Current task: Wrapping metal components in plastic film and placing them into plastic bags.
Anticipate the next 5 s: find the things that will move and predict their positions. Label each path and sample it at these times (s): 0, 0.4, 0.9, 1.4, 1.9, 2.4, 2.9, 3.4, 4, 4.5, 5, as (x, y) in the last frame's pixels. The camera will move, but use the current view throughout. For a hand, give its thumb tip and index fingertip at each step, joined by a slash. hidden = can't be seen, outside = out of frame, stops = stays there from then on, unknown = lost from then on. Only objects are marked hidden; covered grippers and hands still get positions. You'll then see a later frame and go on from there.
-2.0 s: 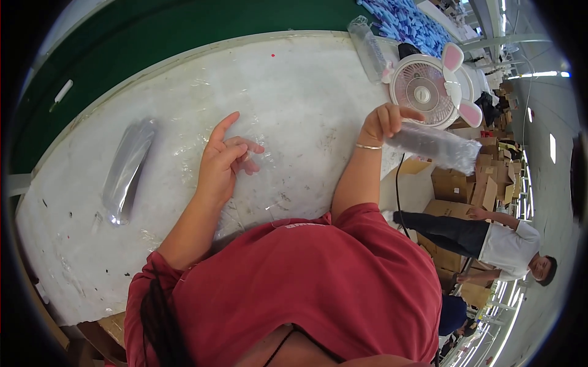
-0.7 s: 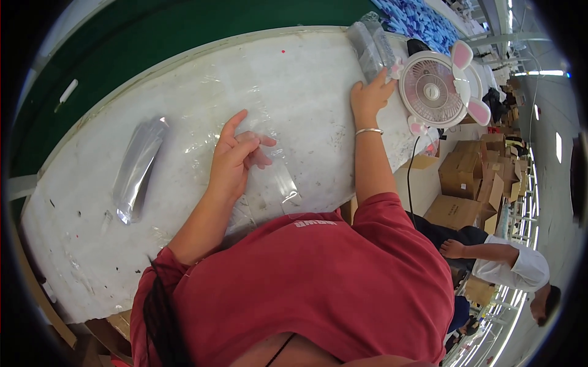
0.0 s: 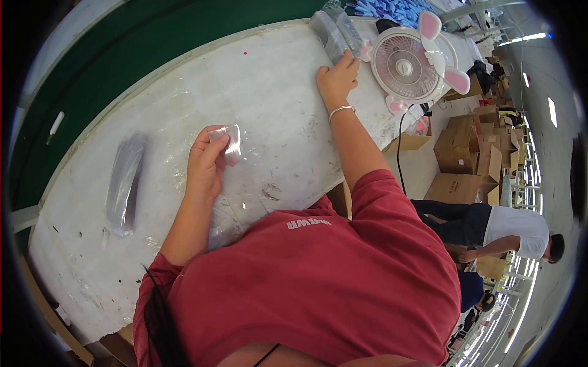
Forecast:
bagged bundle of clear plastic sheets: (348, 33) (349, 34) (336, 26) (342, 30) stops
clear plastic folding box: (233, 154) (234, 157) (189, 141) (175, 173) (198, 200) (210, 213) (204, 211) (177, 197) (178, 203) (193, 195) (207, 199)
left hand: (224, 137)/(226, 129) (226, 136)/(227, 128) (188, 142)/(187, 122) (185, 188)/(189, 152) (201, 218)/(206, 185) (219, 229)/(225, 206) (209, 221)/(208, 207) (169, 199)/(160, 177) (162, 201)/(145, 182) (190, 205)/(171, 185) (207, 203)/(197, 183)
right hand: (328, 69)/(347, 53) (330, 69)/(350, 52) (303, 70)/(318, 56) (177, 155)/(163, 142) (199, 192)/(193, 182) (218, 220)/(215, 215) (219, 225)/(200, 202) (189, 215)/(176, 188) (195, 221)/(175, 192) (196, 198)/(186, 174) (205, 187)/(197, 179)

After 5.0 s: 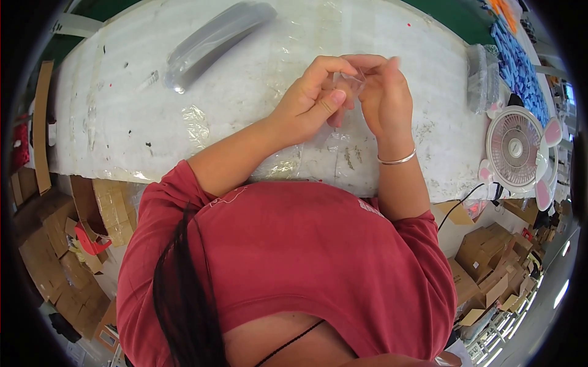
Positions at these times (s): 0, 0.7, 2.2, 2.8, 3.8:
clear plastic folding box: (346, 87) (335, 82) hidden hidden hidden
stack of flat clear plastic sheets: (217, 42) (217, 42) (217, 42) (217, 42) (243, 35)
left hand: (340, 92)/(348, 61) (335, 95)/(336, 53) (279, 229)/(288, 133) (303, 212)/(319, 169) (214, 72)/(209, 30)
right hand: (362, 69)/(359, 53) (348, 81)/(343, 64) outside outside/(213, 2) (284, 52)/(284, 41)

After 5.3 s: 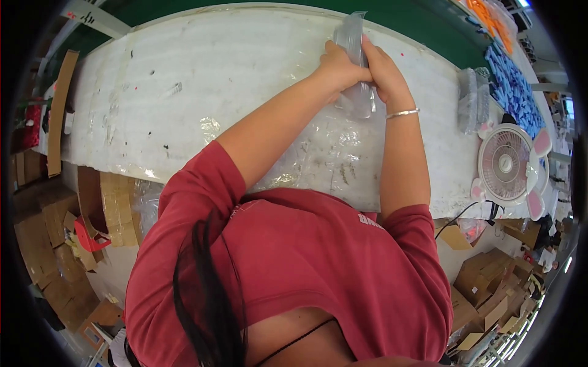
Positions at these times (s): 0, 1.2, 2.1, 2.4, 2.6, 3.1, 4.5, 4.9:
clear plastic folding box: hidden hidden (367, 82) (340, 97) (328, 104) (327, 99) (328, 75) (321, 80)
left hand: (375, 75)/(340, 53) (335, 192)/(352, 191) (346, 106)/(366, 88) (329, 115)/(352, 102) (319, 126)/(341, 118) (316, 122)/(338, 110) (332, 59)/(330, 55) (310, 54)/(327, 61)
right hand: (362, 38)/(356, 51) (371, 58)/(380, 62) (352, 89)/(368, 75) (341, 104)/(351, 88) (333, 116)/(340, 100) (331, 103)/(338, 92) (345, 103)/(352, 77) (312, 113)/(335, 81)

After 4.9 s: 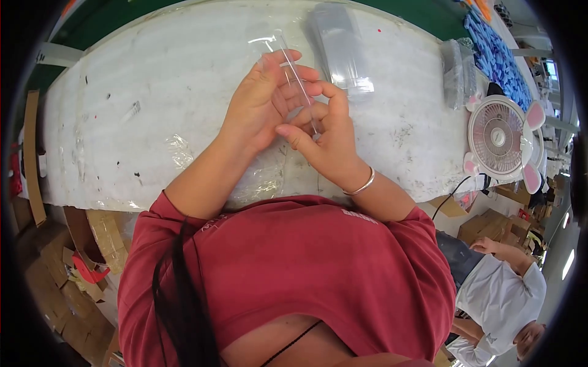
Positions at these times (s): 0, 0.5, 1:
clear plastic folding box: (289, 84) (326, 92) (310, 98)
left hand: (268, 51)/(296, 56) (317, 69)/(333, 82) (305, 92)/(308, 74)
right hand: (283, 131)/(309, 81) (331, 108)/(349, 70) (315, 110)/(319, 78)

